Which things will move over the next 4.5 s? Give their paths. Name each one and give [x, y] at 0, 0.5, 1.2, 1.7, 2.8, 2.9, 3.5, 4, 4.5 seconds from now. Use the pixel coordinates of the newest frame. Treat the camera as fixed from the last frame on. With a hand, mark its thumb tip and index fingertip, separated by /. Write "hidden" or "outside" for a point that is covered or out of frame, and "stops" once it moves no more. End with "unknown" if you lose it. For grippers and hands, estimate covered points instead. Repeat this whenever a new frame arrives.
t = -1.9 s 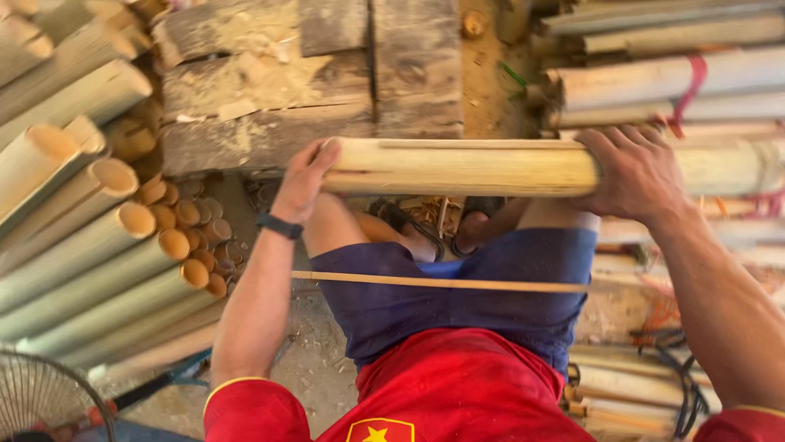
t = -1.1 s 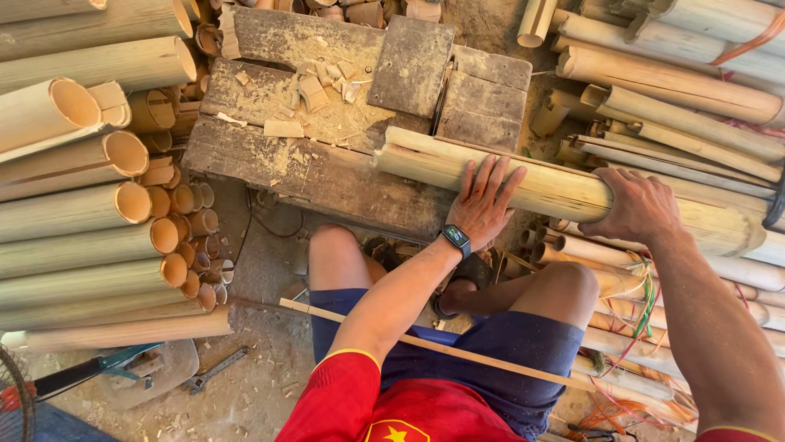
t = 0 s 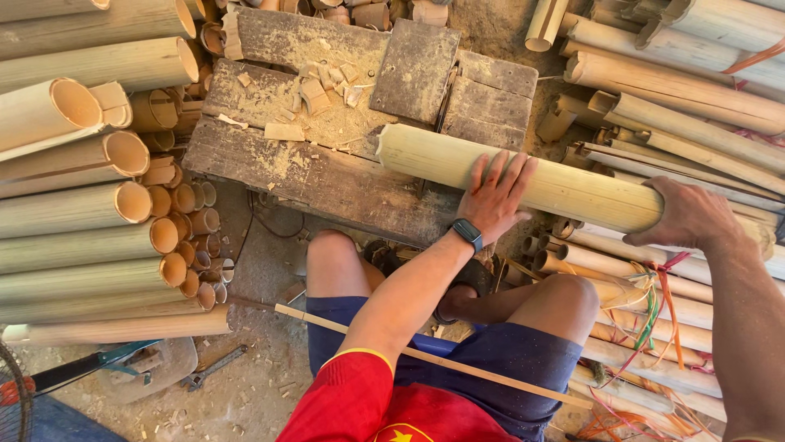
large bamboo tube: [574, 194] [580, 185] [579, 188] [591, 189] [594, 189] [594, 190] [600, 218] [189, 141] [151, 192]
thin bamboo measuring stick: hidden hidden hidden hidden hidden hidden hidden [528, 251] [499, 252]
left hand: [521, 210]/[531, 164] [509, 182]/[525, 144] [507, 200]/[532, 148] [512, 193]/[523, 149] [508, 176]/[526, 143] [508, 175]/[523, 140] [513, 249]/[509, 187] [274, 192]/[215, 156] [231, 234]/[174, 199]
right hand: [630, 244]/[649, 188] [632, 235]/[664, 175] [630, 241]/[660, 183] [624, 238]/[663, 174] [631, 213]/[654, 184] [630, 204]/[657, 176] [699, 251]/[702, 246] [552, 270]/[542, 252] [525, 260]/[517, 247]

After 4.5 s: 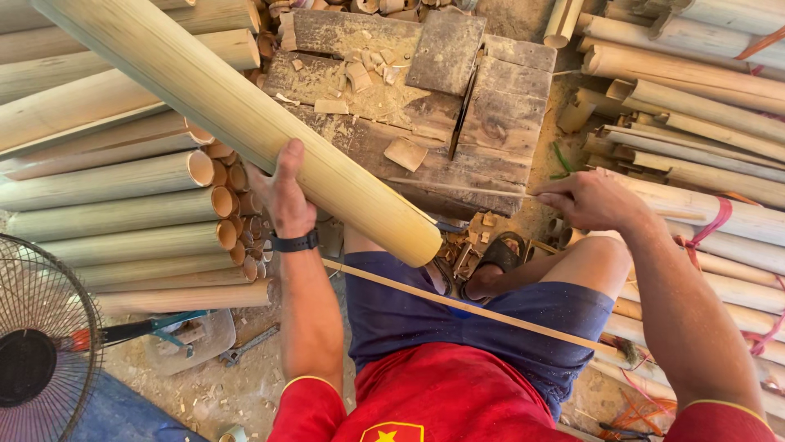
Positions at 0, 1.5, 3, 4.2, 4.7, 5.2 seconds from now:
large bamboo tube: [233, 110] [532, 215] [587, 171] [582, 158] [586, 153] [580, 162]
thin bamboo measuring stick: [521, 195] [542, 210] hidden hidden hidden hidden
left hand: [295, 144]/[244, 129] [435, 175]/[438, 168] [537, 192]/[543, 149] [544, 175]/[548, 129] [533, 166]/[543, 125] [522, 161]/[546, 122]
right hand: [546, 200]/[538, 192] [577, 235]/[583, 217] [593, 201]/[611, 149] [603, 177]/[629, 147] [609, 193]/[647, 136] [617, 197]/[643, 152]

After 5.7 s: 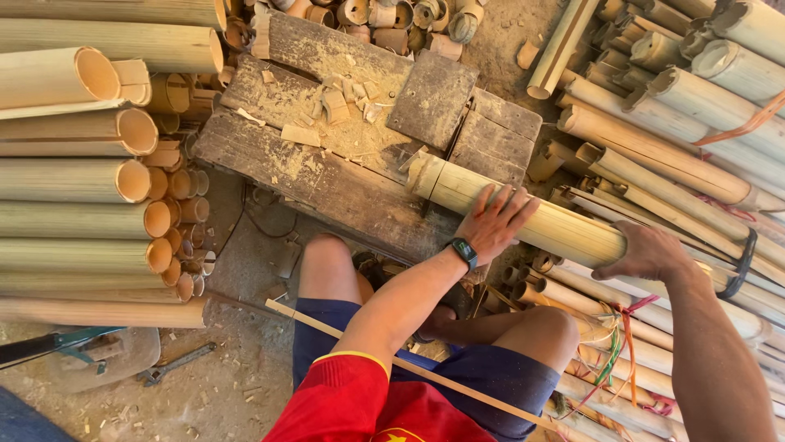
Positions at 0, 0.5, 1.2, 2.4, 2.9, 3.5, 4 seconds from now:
large bamboo tube: [558, 230] [560, 222] [526, 282] [545, 358] [491, 242] [60, 16] hidden
thin bamboo measuring stick: hidden hidden [529, 263] [579, 386] [482, 343] [508, 243] [569, 292]
short bamboo node end piece: [421, 173] [418, 162] [418, 188] [374, 119] hidden hidden hidden
left hand: [512, 238]/[532, 202] [511, 232]/[530, 180] [419, 248]/[392, 234] [363, 138]/[376, 120] [508, 344]/[502, 294] [109, 44]/[125, 49] [505, 339]/[512, 316]
right hand: [597, 278]/[611, 236] [592, 249]/[611, 230] [569, 346]/[578, 304] [589, 411]/[604, 379] [512, 308]/[518, 292] [499, 288]/[486, 285] [584, 317]/[582, 306]

